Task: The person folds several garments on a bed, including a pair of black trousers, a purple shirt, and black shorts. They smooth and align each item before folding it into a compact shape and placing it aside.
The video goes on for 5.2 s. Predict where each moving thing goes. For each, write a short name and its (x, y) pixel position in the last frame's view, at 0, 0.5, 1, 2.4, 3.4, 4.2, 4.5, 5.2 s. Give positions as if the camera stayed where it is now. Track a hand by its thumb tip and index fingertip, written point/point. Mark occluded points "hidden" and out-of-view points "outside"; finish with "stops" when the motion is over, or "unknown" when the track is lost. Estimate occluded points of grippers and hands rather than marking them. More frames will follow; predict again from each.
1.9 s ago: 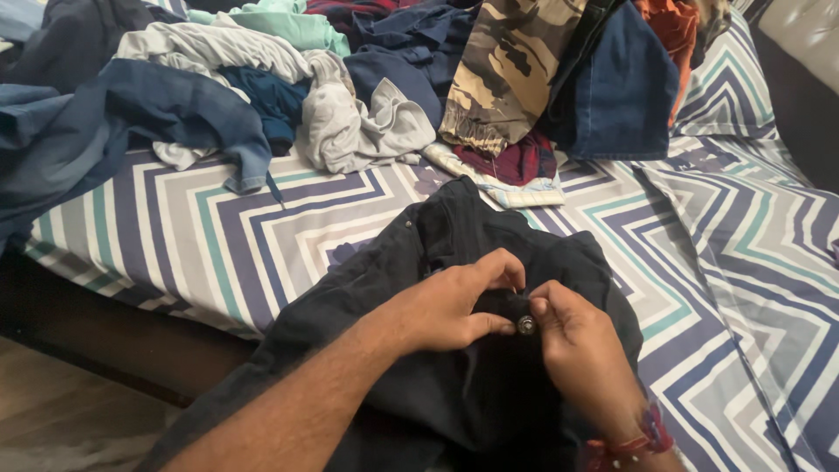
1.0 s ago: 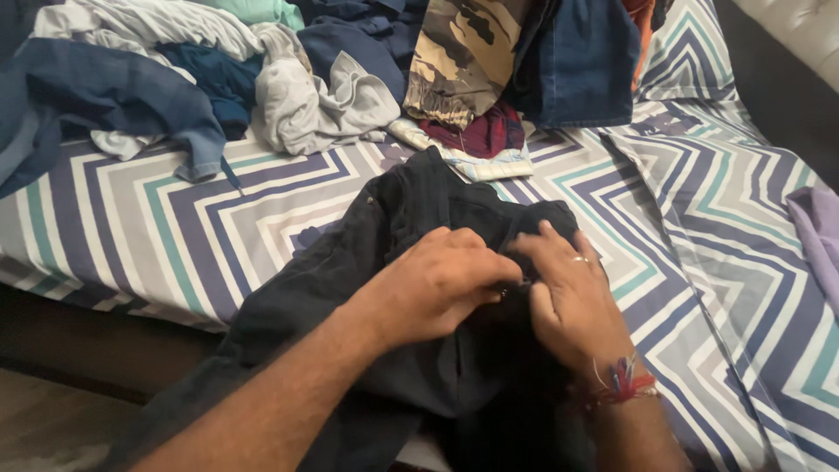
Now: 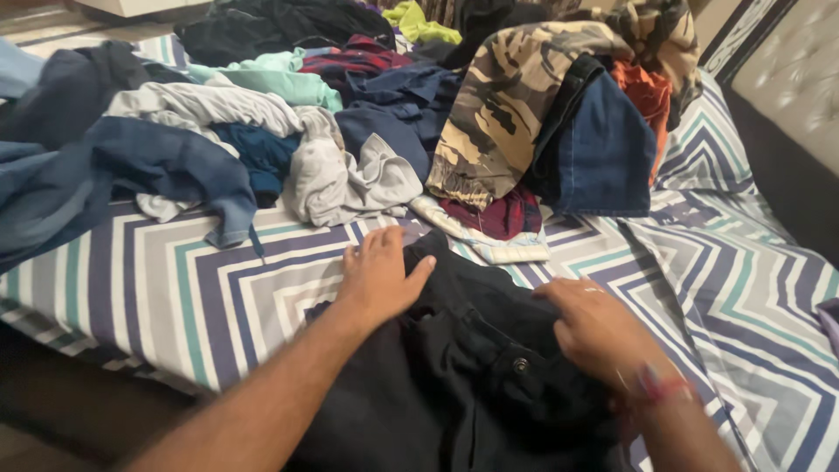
black trousers: (459, 387) (471, 366) (454, 368) outside hidden outside (615, 142) (502, 392)
left hand: (432, 263)/(400, 231) (381, 215)/(376, 229) (393, 246)/(383, 245) unknown
right hand: (565, 324)/(544, 295) (625, 265)/(631, 258) (593, 325)/(600, 326) unknown

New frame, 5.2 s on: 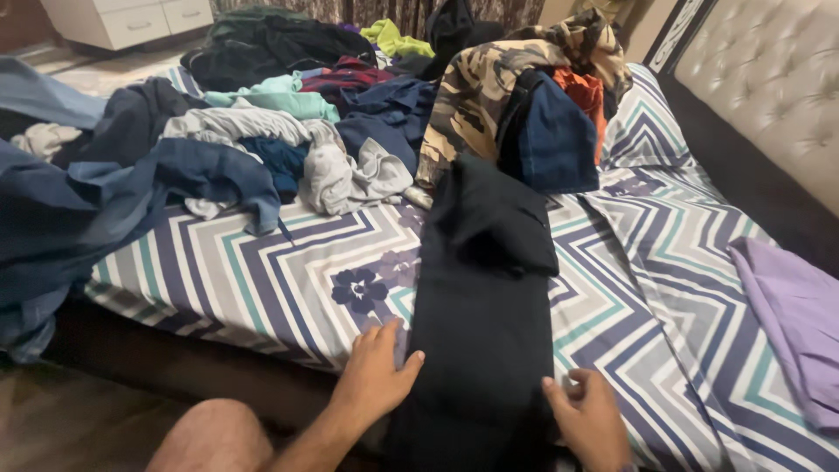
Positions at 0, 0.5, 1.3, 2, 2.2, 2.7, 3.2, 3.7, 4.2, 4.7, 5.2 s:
black trousers: (482, 315) (488, 329) (501, 366) (498, 360) (497, 358) (523, 351) (539, 316) (588, 417) (528, 391) (500, 346) (490, 331)
left hand: (417, 359)/(392, 321) (432, 393)/(395, 360) (438, 438)/(480, 412) (442, 448)/(474, 449) (441, 448)/(466, 451) (454, 370)/(459, 322) (476, 337)/(483, 311) (527, 401)/(489, 364) (481, 449)/(485, 404) (455, 420)/(471, 406) (435, 337)/(440, 316)
right hand: (548, 383)/(575, 379) (528, 408)/(569, 411) outside/(546, 437) outside/(579, 435) outside/(580, 445) (684, 438)/(639, 381) (653, 378)/(660, 363) (739, 425)/(687, 397) (635, 437)/(615, 410) (599, 378)/(581, 365) (500, 331)/(485, 303)

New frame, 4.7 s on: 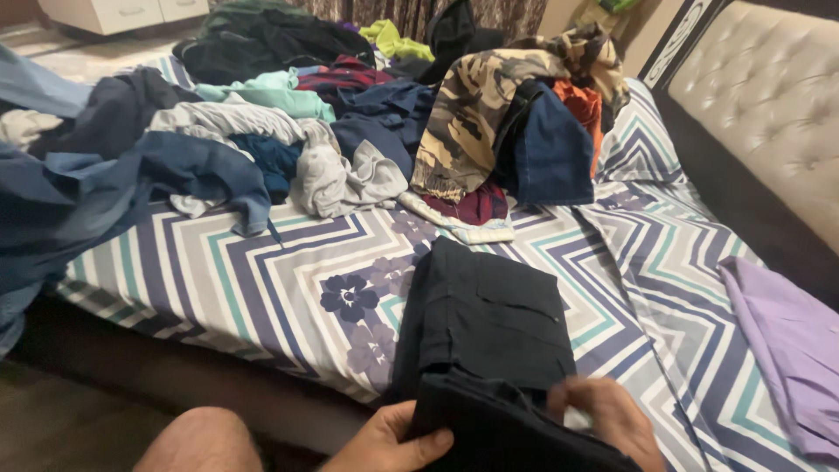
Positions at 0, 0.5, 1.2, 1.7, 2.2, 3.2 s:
black trousers: (492, 361) (482, 345) (486, 308) (483, 314) (514, 275) (493, 302)
left hand: (446, 435)/(462, 421) (428, 350)/(433, 329) (422, 304)/(431, 288) (438, 328)/(451, 308) (500, 202)/(474, 168) (442, 383)/(458, 358)
right hand: (588, 395)/(571, 381) (491, 345)/(477, 316) (582, 141)/(610, 115) (532, 336)/(517, 347) (574, 247)/(588, 238) (542, 413)/(549, 355)

